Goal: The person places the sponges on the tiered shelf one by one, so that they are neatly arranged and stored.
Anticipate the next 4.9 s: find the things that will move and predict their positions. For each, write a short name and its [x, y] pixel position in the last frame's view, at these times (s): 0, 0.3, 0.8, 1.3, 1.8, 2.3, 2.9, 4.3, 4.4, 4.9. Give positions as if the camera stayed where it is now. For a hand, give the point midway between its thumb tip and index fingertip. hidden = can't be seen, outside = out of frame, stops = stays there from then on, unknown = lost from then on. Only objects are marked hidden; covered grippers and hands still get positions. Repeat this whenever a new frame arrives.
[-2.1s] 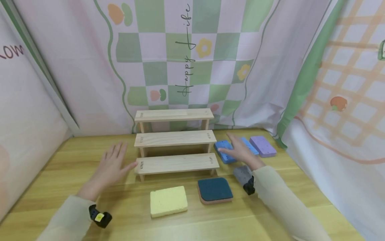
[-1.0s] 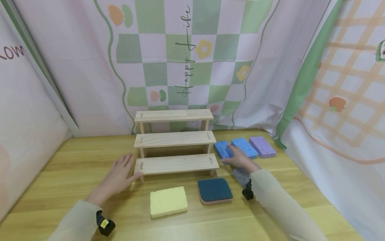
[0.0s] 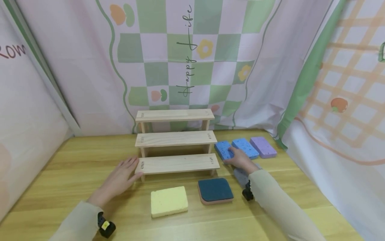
blue sponge: [226, 151] [226, 151] [230, 144] [241, 135] [246, 125] [241, 113] [229, 106] [189, 114] [186, 115] [174, 118]
right hand: [234, 154] [235, 153] [241, 147] [252, 137] [255, 127] [252, 115] [239, 110] [201, 117] [199, 118] [187, 121]

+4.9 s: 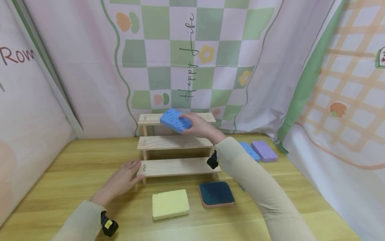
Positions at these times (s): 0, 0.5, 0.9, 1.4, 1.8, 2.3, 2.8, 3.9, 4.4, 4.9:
blue sponge: [176, 120] [168, 122] [166, 121] [165, 120] [165, 117] stops
right hand: [188, 124] [181, 125] [179, 123] [179, 122] [181, 120] [180, 119] [180, 118] [189, 115] [201, 115] [215, 119]

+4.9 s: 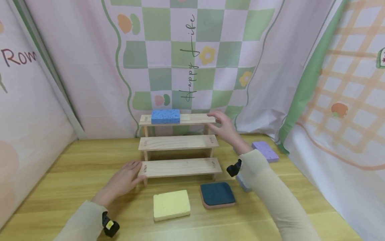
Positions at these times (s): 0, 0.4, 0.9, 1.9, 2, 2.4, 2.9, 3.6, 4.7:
right hand: [215, 119] [227, 122] [239, 128] [252, 141] [252, 143] [254, 149] [254, 153] [253, 156] [253, 162]

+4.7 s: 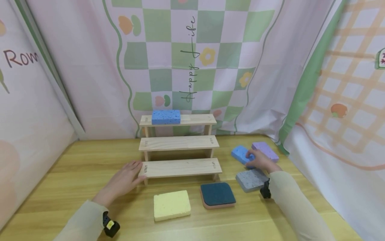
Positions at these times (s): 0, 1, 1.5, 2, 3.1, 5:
blue sponge: [244, 155] [248, 150] [245, 141] [242, 130] [219, 119] [199, 117]
right hand: [253, 162] [259, 154] [257, 145] [254, 135] [232, 124] [211, 121]

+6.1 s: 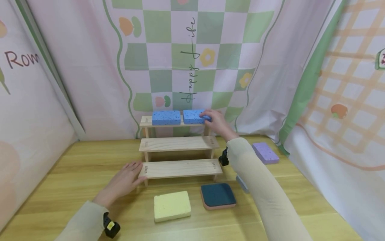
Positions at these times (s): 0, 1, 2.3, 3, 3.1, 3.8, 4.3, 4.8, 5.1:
right hand: [210, 119] [213, 118] [244, 122] [264, 131] [266, 133] [275, 144] [273, 152] [273, 158] [273, 159]

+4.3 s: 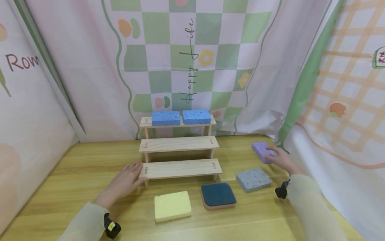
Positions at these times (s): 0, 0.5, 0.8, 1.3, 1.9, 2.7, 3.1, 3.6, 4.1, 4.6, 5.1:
purple sponge: [265, 152] [264, 152] [264, 152] [263, 154] [262, 156] [261, 155] [257, 147] [250, 139] [241, 132] [229, 131] [215, 133]
right hand: [272, 152] [273, 157] [272, 159] [272, 162] [274, 165] [273, 161] [271, 154] [265, 146] [258, 142] [247, 141] [233, 143]

